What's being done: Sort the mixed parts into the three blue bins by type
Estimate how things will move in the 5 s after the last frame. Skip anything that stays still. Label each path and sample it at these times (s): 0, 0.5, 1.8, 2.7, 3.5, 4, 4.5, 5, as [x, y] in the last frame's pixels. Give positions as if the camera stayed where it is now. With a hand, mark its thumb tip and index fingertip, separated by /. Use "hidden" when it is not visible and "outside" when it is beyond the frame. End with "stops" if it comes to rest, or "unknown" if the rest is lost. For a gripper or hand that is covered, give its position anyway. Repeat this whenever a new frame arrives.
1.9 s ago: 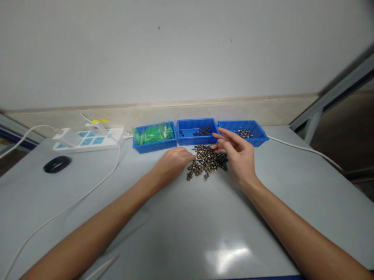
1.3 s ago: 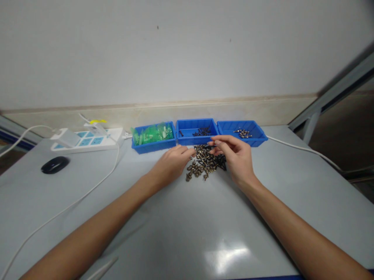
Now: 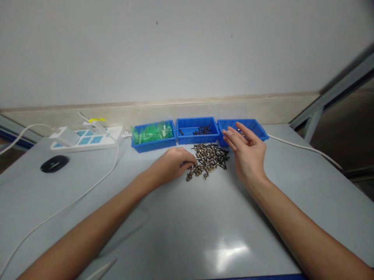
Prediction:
silver screw: hidden hidden hidden hidden [190, 165] [189, 156] [193, 147] [196, 149]
left hand: [193, 164]/[198, 167] [188, 160]/[194, 161] [189, 161]/[191, 166] [199, 154]/[188, 147] [187, 168]/[192, 167] [189, 156]/[193, 157] [197, 150]/[192, 145] [198, 151]/[193, 146]
right hand: [226, 131]/[234, 124] [218, 136]/[218, 130] [226, 136]/[228, 127] [201, 155]/[199, 152] [228, 134]/[227, 127] [218, 138]/[215, 134] [197, 159]/[197, 153] [201, 153]/[199, 149]

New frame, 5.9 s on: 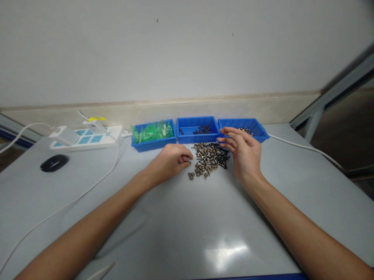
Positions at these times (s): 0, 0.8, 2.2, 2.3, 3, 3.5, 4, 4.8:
silver screw: [191, 161] [196, 147] hidden hidden hidden hidden hidden hidden
silver screw: hidden hidden hidden hidden [194, 150] [197, 214] [197, 214] [198, 179]
left hand: [189, 162]/[192, 163] [197, 149]/[193, 145] [186, 159]/[190, 164] [184, 158]/[187, 165] [196, 151]/[192, 150] [188, 161]/[192, 165] [188, 167]/[186, 173] [187, 174]/[188, 174]
right hand: [227, 133]/[225, 130] [197, 157]/[196, 148] [224, 132]/[224, 131] [222, 133]/[223, 132] [202, 149]/[200, 146] [204, 147]/[203, 147] [202, 169]/[198, 168] [210, 185]/[203, 189]

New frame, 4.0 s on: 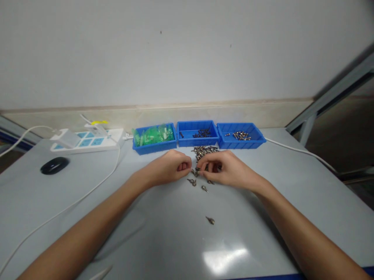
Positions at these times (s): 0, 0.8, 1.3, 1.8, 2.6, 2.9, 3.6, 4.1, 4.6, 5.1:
silver screw: [210, 220] [203, 182] [198, 162] [240, 133] hidden hidden hidden hidden hidden hidden
silver screw: hidden hidden hidden [199, 181] [200, 160] [200, 160] hidden hidden hidden hidden
silver screw: hidden hidden hidden hidden [201, 182] [201, 182] [199, 181] [201, 168] [199, 158] [216, 145]
left hand: [188, 170]/[186, 175] [187, 176]/[188, 177] [186, 175]/[183, 175] [195, 183]/[198, 181] [200, 163]/[191, 153] [201, 162]/[191, 154] [199, 182]/[199, 184] [200, 169]/[200, 170] [199, 159]/[197, 155] [194, 174]/[196, 168]
right hand: [201, 172]/[198, 171] [209, 187]/[202, 191] [200, 163]/[197, 161] [232, 132]/[237, 129] [205, 160]/[202, 155] [205, 163]/[201, 157] [231, 136]/[228, 133] [214, 146]/[211, 146] [202, 165]/[199, 156] [215, 145]/[218, 143]

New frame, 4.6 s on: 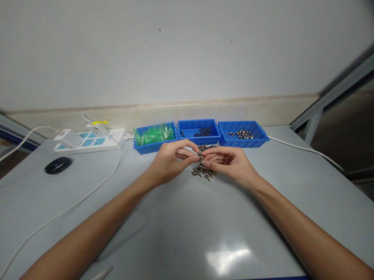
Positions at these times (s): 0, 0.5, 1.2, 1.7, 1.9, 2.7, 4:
silver screw: [200, 157] [217, 144] hidden hidden hidden hidden hidden
left hand: [200, 158]/[198, 154] [195, 173]/[198, 167] [187, 166]/[196, 166] [190, 160]/[198, 157] [196, 163]/[198, 145] [198, 166]/[200, 149] [190, 163]/[195, 167]
right hand: [203, 165]/[201, 156] [216, 144]/[219, 141] [221, 140]/[223, 135] [212, 148]/[213, 145] [203, 160]/[202, 157] [201, 165]/[201, 163] [224, 137]/[226, 138]

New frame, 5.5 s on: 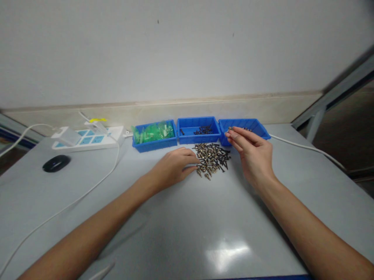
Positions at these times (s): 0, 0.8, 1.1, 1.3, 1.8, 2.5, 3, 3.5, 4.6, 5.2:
silver screw: hidden hidden hidden hidden hidden hidden hidden hidden [192, 170] [198, 159]
left hand: [196, 167]/[201, 166] [193, 165]/[196, 167] [199, 163]/[199, 164] [199, 162]/[199, 159] [201, 159]/[197, 151] [195, 165]/[196, 169] [198, 173]/[201, 176] [201, 164]/[204, 163] [191, 171]/[193, 174] [200, 161]/[196, 155]
right hand: [229, 133]/[233, 128] [223, 137]/[223, 135] [218, 141]/[217, 139] [216, 142]/[215, 140] [203, 165]/[200, 159] [227, 134]/[230, 128] [225, 135]/[227, 131] [217, 142]/[216, 139] [231, 134]/[232, 128] [207, 156]/[205, 150]

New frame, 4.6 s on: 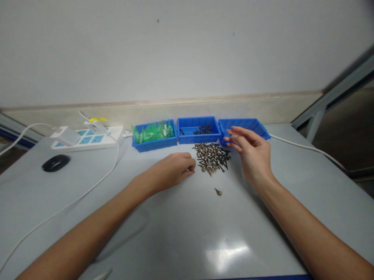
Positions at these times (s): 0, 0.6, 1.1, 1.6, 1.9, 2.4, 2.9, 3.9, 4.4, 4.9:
silver screw: [192, 170] [198, 159] [200, 162] [231, 132] hidden hidden hidden hidden hidden hidden
silver screw: [219, 191] [219, 191] [219, 191] [219, 191] [219, 191] [214, 190] [204, 169] [204, 159] [231, 132] hidden
left hand: [191, 171]/[193, 174] [200, 161]/[196, 155] [203, 162]/[193, 156] [209, 185]/[215, 176] [209, 183]/[211, 186] [214, 194]/[212, 195] [201, 171]/[207, 173] [200, 164]/[202, 156] [198, 167]/[200, 169] [199, 164]/[207, 165]
right hand: [231, 134]/[232, 128] [207, 156]/[205, 150] [205, 166]/[202, 161] [231, 132]/[235, 131] [230, 131]/[235, 125] [229, 133]/[233, 128] [217, 143]/[216, 141] [208, 158]/[206, 155] [235, 133]/[237, 127] [228, 135]/[227, 133]

